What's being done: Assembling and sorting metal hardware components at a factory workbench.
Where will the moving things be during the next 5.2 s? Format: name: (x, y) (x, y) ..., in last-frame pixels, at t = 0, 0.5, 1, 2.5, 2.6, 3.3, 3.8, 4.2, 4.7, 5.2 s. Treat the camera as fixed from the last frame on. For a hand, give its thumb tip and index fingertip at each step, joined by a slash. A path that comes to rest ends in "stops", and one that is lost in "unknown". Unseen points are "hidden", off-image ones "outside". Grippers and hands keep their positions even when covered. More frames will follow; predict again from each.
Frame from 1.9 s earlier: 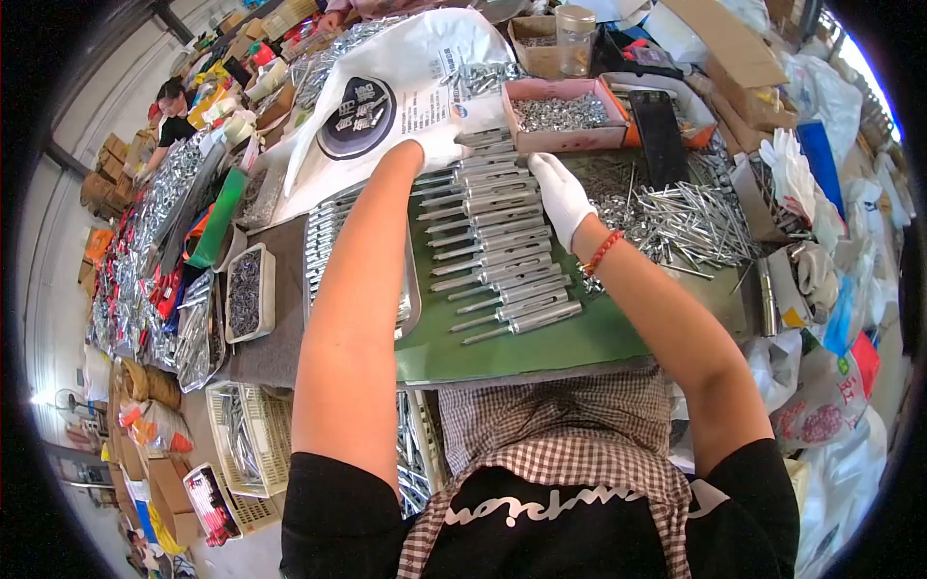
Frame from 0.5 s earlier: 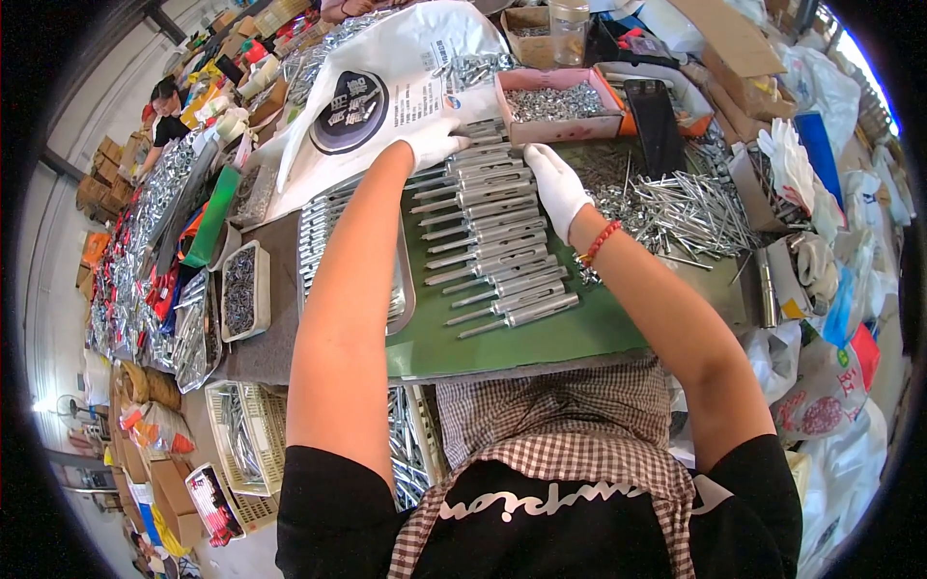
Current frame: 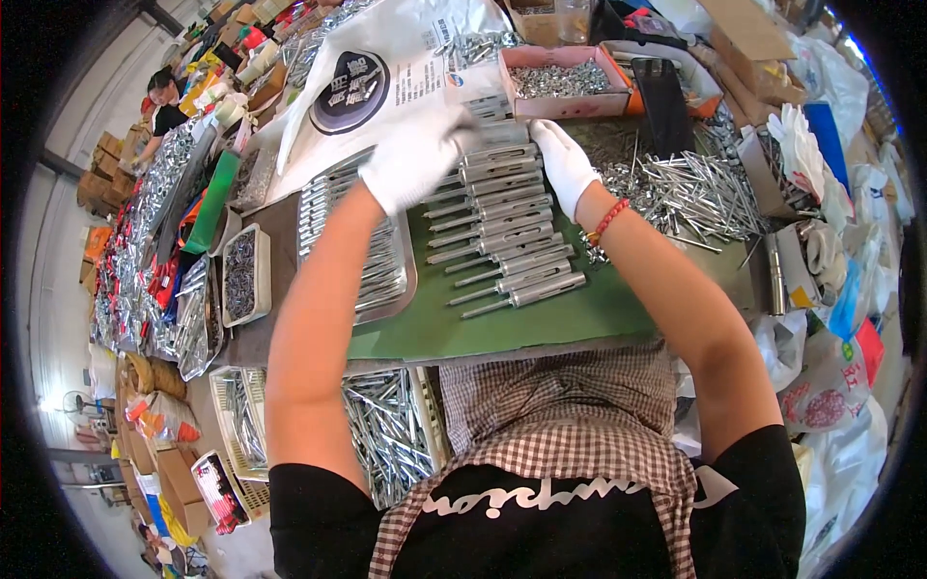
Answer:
bundle of silver metal tubes: hidden hidden hidden (786, 441) (769, 448) (691, 395) (697, 427) (673, 422) (670, 419) (663, 421)
left hand: (471, 138)/(467, 135) (480, 209)/(474, 184) (568, 355)/(577, 345) (715, 428)/(729, 390) (729, 446)/(744, 398) (707, 390)/(712, 382) (707, 417)/(714, 414) (696, 399)/(705, 403) (694, 398)/(700, 399) (688, 401)/(692, 405)
right hand: (535, 124)/(521, 127) (541, 116)/(515, 121) (711, 150)/(688, 128) (751, 468)/(752, 462) (749, 470)/(751, 465) (660, 485)/(661, 481) (724, 444)/(729, 436) (737, 462)/(735, 461) (631, 450)/(630, 451) (744, 485)/(742, 483)

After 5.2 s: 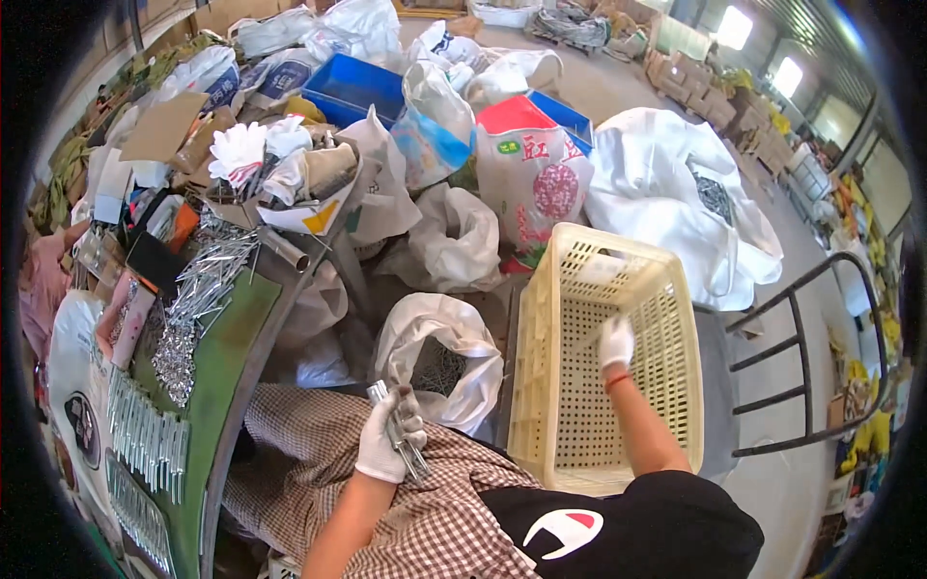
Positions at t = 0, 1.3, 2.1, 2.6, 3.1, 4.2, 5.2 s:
bundle of silver metal tubes: (397, 430) (396, 419) (396, 422) (396, 424) (400, 419) (370, 410) (378, 406)
silver metal tubes with thin stems: hidden hidden (574, 378) (577, 417) (635, 311) hidden hidden
left hand: (390, 394)/(403, 389) (387, 399)/(390, 388) (387, 402)/(391, 391) (388, 404)/(393, 390) (389, 397)/(399, 380) (374, 399)/(378, 371) (338, 380)/(373, 362)
right hand: (604, 321)/(604, 321) (539, 340)/(540, 333) (566, 358)/(561, 352) (570, 391)/(575, 384) (650, 289)/(644, 290) (376, 407)/(357, 406) (599, 324)/(605, 305)

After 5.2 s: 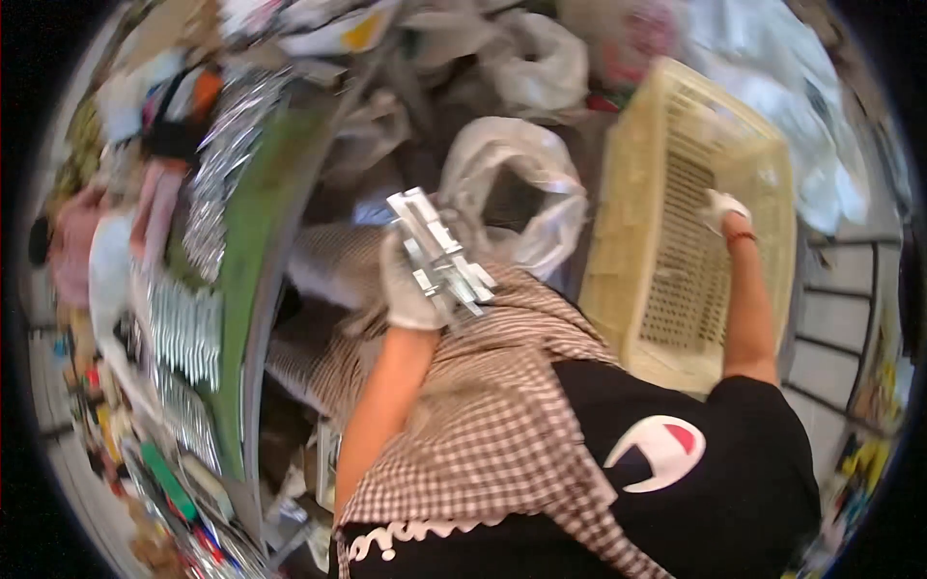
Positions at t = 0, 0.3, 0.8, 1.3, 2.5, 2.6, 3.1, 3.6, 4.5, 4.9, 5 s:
bundle of silver metal tubes: (440, 255) (435, 273) (432, 271) (432, 253) (278, 333) (249, 317) (193, 223) (200, 248) (153, 289) (227, 416) (226, 428)
silver metal tube: hidden (640, 231) (640, 231) (674, 103) hidden hidden hidden hidden hidden hidden hidden
left hand: (392, 224)/(437, 200) (405, 245)/(429, 216) (399, 241)/(426, 213) (391, 231)/(417, 204) (259, 309)/(266, 279) (231, 294)/(237, 266) (194, 221)/(168, 217) (221, 233)/(179, 232) (205, 275)/(158, 281) (224, 430)/(213, 412) (226, 448)/(212, 426)
right hand: (698, 193)/(705, 174) (657, 261)/(657, 257) (643, 246)/(646, 245) (665, 144)/(656, 150) (284, 351)/(251, 340) (249, 328)/(217, 311) (210, 281)/(186, 177) (198, 290)/(152, 247) (105, 325)/(107, 236) (151, 420)/(153, 413) (176, 430)/(176, 422)

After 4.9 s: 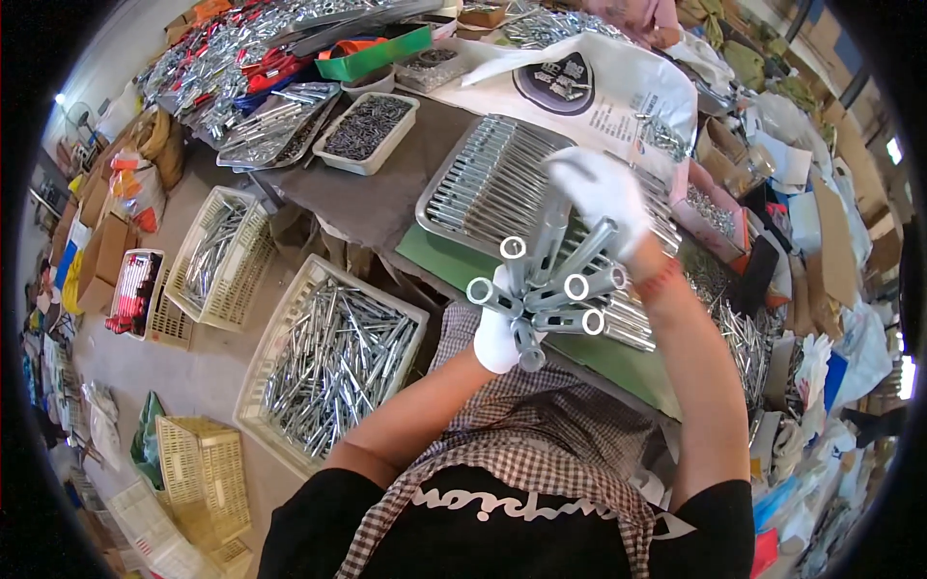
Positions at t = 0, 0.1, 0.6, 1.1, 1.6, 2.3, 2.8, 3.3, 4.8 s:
bundle of silver metal tubes: (537, 297) (527, 295) (535, 307) (507, 295) (485, 265) (469, 280) (461, 284) (503, 299) (525, 301)
thin metal rod with thick end: hidden hidden (487, 157) (683, 158) (606, 192) (577, 259) (643, 191) hidden hidden
left hand: (519, 283)/(537, 265) (491, 270)/(527, 266) (503, 275)/(520, 282) (511, 291)/(517, 284) (522, 304)/(522, 286) (506, 316)/(510, 294) (508, 316)/(506, 294) (522, 312)/(521, 288) (529, 291)/(541, 270)
right hand: (562, 176)/(555, 163) (509, 173)/(509, 166) (480, 172)/(486, 160) (698, 152)/(690, 107) (604, 207)/(600, 173) (579, 285)/(569, 242) (672, 203)/(669, 194) (551, 173)/(547, 171) (653, 186)/(656, 108)

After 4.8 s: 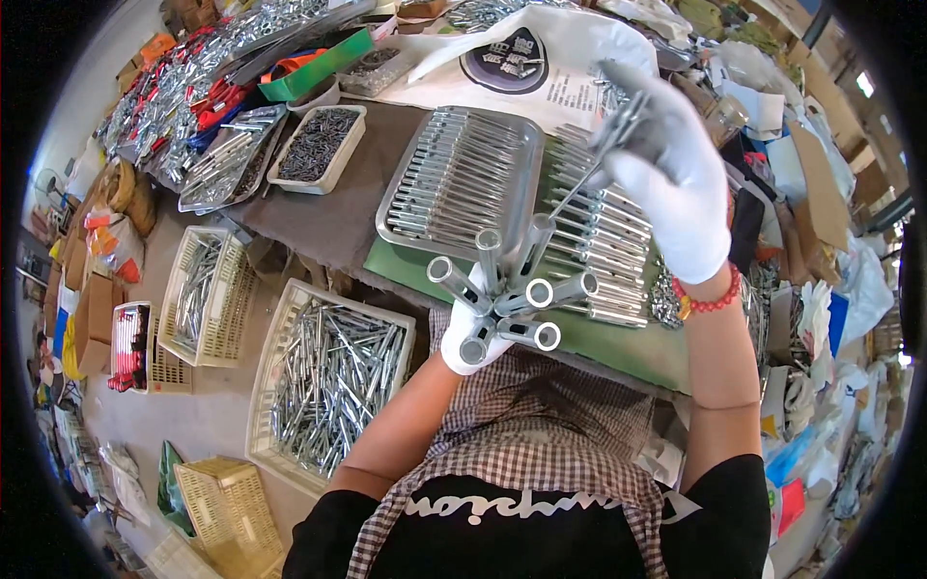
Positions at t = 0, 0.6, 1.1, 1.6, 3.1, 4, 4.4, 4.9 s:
bundle of silver metal tubes: (507, 294) (491, 309) (479, 291) (479, 290) (466, 273) (528, 254) (529, 275) (520, 280)
thin metal rod with thick end: (604, 149) (510, 242) hidden hidden hidden hidden hidden hidden
thin metal rod with thick end: hidden hidden (445, 142) (491, 105) (533, 234) hidden hidden hidden
thin metal rod with thick end: hidden hidden hidden hidden hidden (476, 112) (581, 122) (527, 153)
left hand: (509, 283)/(518, 259) (465, 277)/(483, 265) (474, 273)/(484, 269) (473, 269)/(486, 270) (504, 293)/(483, 257) (529, 302)/(507, 257) (523, 306)/(506, 255) (500, 276)/(515, 259)
right hand: (620, 160)/(612, 73) (543, 234)/(508, 174) (445, 153)/(449, 146) (503, 110)/(497, 84) (540, 252)/(503, 211) (482, 108)/(480, 94) (591, 107)/(561, 57) (533, 158)/(512, 108)

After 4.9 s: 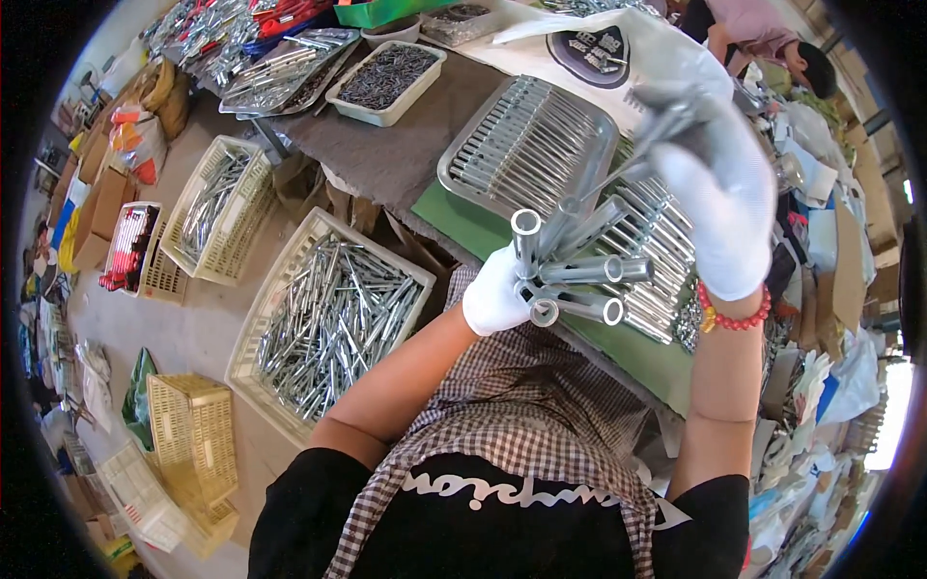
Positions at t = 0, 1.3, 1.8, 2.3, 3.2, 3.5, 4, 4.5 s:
bundle of silver metal tubes: (571, 263) (568, 256) (585, 244) (587, 253) (606, 252) (612, 251) (597, 264) (584, 242)
thin metal rod with thick end: hidden (530, 107) (591, 71) (644, 125) (620, 192) (616, 195) hidden hidden
left hand: (554, 254)/(570, 242) (549, 276)/(556, 249) (566, 290)/(565, 250) (569, 298)/(564, 214) (590, 284)/(576, 254) (589, 283)/(580, 252) (569, 286)/(567, 251) (570, 284)/(561, 234)
right hand: (652, 149)/(641, 96) (527, 112)/(533, 100) (592, 66)/(583, 42) (657, 153)/(635, 69) (636, 207)/(619, 157) (628, 209)/(612, 165) (584, 132)/(566, 111) (532, 110)/(540, 98)

